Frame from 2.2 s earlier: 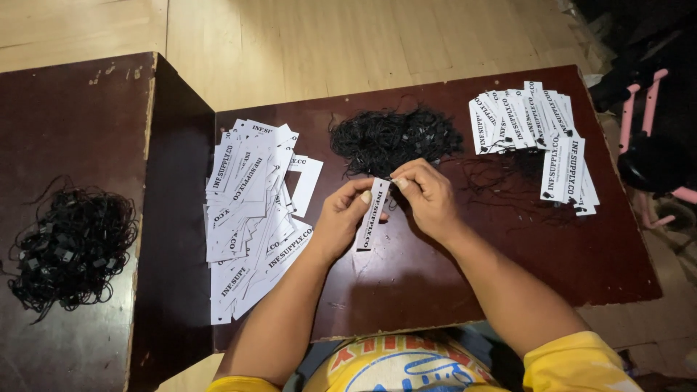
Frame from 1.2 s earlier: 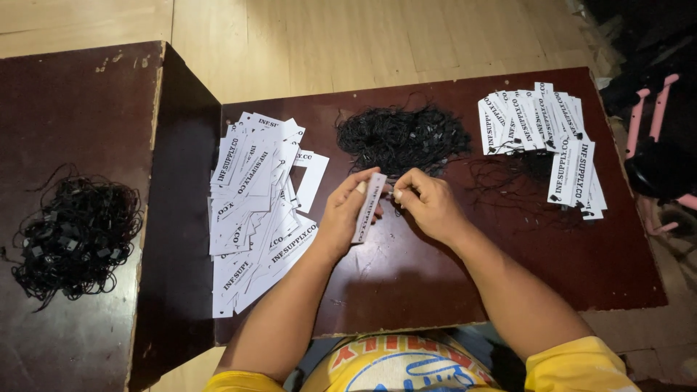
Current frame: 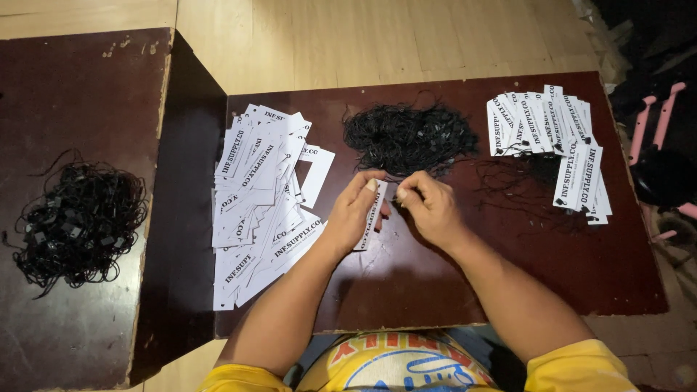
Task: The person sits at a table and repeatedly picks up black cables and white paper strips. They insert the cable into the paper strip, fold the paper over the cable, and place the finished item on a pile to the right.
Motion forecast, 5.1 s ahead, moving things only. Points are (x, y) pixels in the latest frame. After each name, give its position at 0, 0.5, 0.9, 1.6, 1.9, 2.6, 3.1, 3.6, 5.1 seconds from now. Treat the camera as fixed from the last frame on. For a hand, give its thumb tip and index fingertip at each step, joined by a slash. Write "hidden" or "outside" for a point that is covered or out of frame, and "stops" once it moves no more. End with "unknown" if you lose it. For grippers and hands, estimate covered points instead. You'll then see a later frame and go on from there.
white printed paper tag: (370, 215) (379, 217) (379, 217) (380, 226) (381, 226) (380, 226) (377, 224) (392, 154) (440, 117)
thin black cord: (396, 203) (400, 200) (399, 200) (394, 203) (392, 203) (388, 201) (388, 196) (389, 192) (408, 175)
left hand: (373, 184)/(386, 177) (391, 193)/(397, 187) (388, 191)/(396, 186) (390, 195)/(392, 195) (386, 196)/(387, 195) (384, 197)/(383, 203) (377, 193)/(378, 198) (367, 180)/(364, 186) (368, 192)/(365, 194)
right hand: (401, 188)/(401, 193) (405, 185)/(402, 192) (403, 187)/(401, 194) (396, 193)/(395, 199) (395, 195)/(394, 199) (393, 198)/(384, 192) (402, 197)/(400, 192) (409, 180)/(411, 178) (452, 149)/(452, 149)

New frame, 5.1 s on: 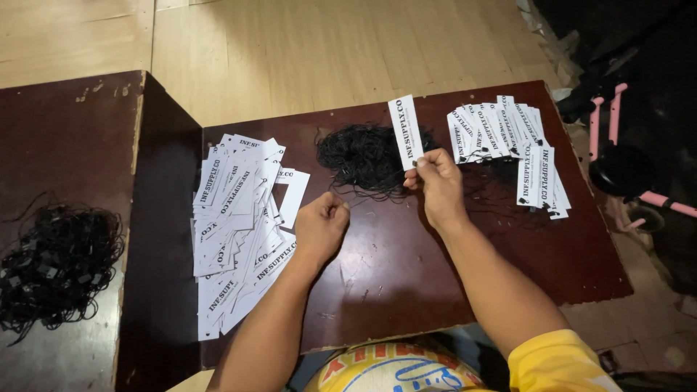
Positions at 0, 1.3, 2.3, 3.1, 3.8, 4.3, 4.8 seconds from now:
white printed paper tag: (405, 133) (549, 150) (529, 176) stops
thin black cord: (381, 189) (523, 207) (503, 206) hidden hidden hidden hidden
thin black cord: hidden hidden (379, 204) (383, 194) (397, 200) stops
left hand: (345, 208)/(342, 211) (373, 229)/(375, 222) (374, 224)/(375, 213) (354, 207)/(358, 199) (374, 227)/(374, 217) stops
right hand: (419, 162)/(419, 161) (550, 183)/(565, 177) (468, 206)/(467, 196) (418, 191)/(420, 187) (420, 193)/(424, 192) (419, 197)/(424, 192) (430, 190)/(431, 186)

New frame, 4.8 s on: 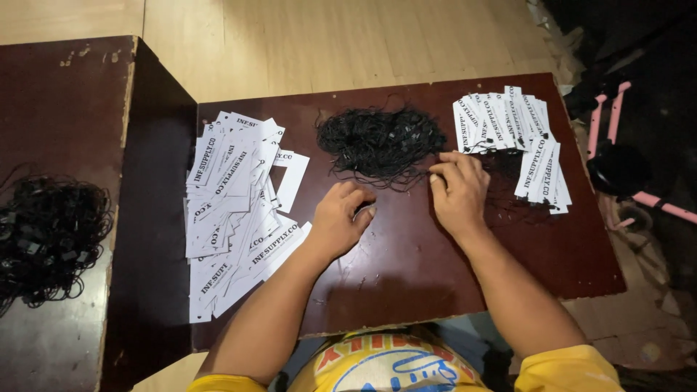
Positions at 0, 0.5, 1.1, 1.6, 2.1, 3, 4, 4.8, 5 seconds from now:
thin black cord: (401, 186) (404, 188) (414, 181) (415, 180) (418, 181) (417, 186) (414, 194) stops
left hand: (373, 211)/(373, 201) (387, 221)/(389, 214) (403, 231)/(401, 194) (412, 239)/(409, 197) (416, 233)/(412, 191) (412, 216)/(401, 211) (407, 207)/(416, 200) stops
right hand: (433, 178)/(434, 174) (420, 186)/(427, 182) (424, 184)/(428, 184) (422, 185)/(430, 185) (424, 183)/(428, 186) (426, 183)/(419, 181) (419, 192)/(415, 180) (410, 196)/(409, 193) (410, 194)/(411, 194)

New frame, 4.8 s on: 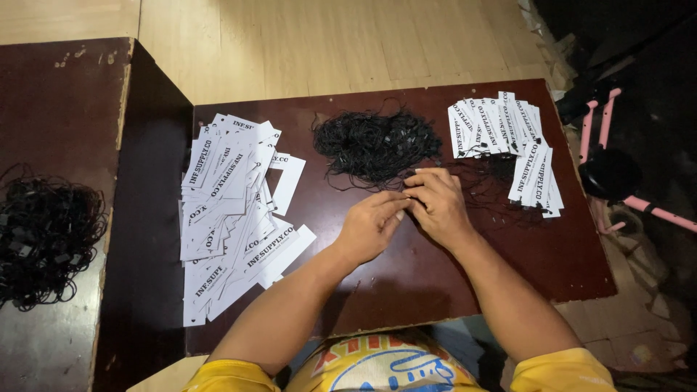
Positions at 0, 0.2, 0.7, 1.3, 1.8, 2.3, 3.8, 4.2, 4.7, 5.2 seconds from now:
thin black cord: (408, 197) (408, 197) (412, 194) (404, 194) (403, 193) (403, 198) (404, 199) (394, 184) (388, 186) (396, 213)
left hand: (403, 211)/(413, 204) (400, 209)/(410, 202) (394, 203)/(400, 192) (395, 205)/(402, 195) (392, 204)/(402, 191) (390, 207)/(406, 184) (400, 213)/(403, 198) (367, 184)/(370, 180) (344, 172)/(350, 185) (399, 215)/(383, 221)
right hand: (405, 199)/(405, 196) (406, 197)/(407, 197) (430, 184)/(431, 193) (403, 200)/(405, 187) (407, 195)/(405, 185) (394, 206)/(397, 203) (404, 203)/(408, 204) (423, 184)/(423, 188) (423, 184)/(426, 189) (395, 214)/(390, 210)

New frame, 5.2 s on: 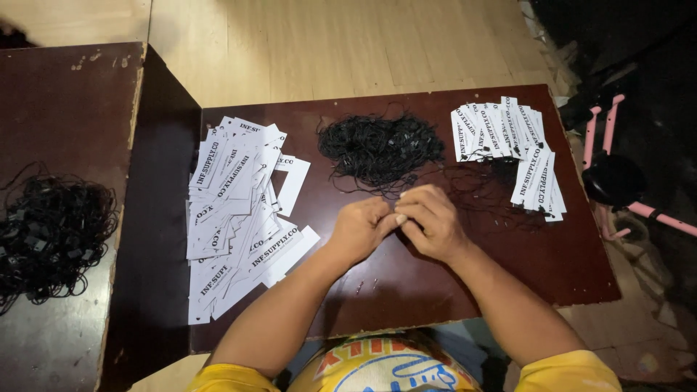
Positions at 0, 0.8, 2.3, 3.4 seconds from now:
thin black cord: (399, 216) (394, 214) (338, 215) (346, 210)
white printed paper tag: hidden hidden (212, 175) (320, 186)
left hand: (403, 217)/(387, 223) (397, 212)/(386, 227) (250, 185)/(229, 183) (315, 199)/(318, 174)
right hand: (398, 216)/(394, 212) (393, 216)/(395, 222) (341, 212)/(341, 212) (351, 203)/(350, 207)

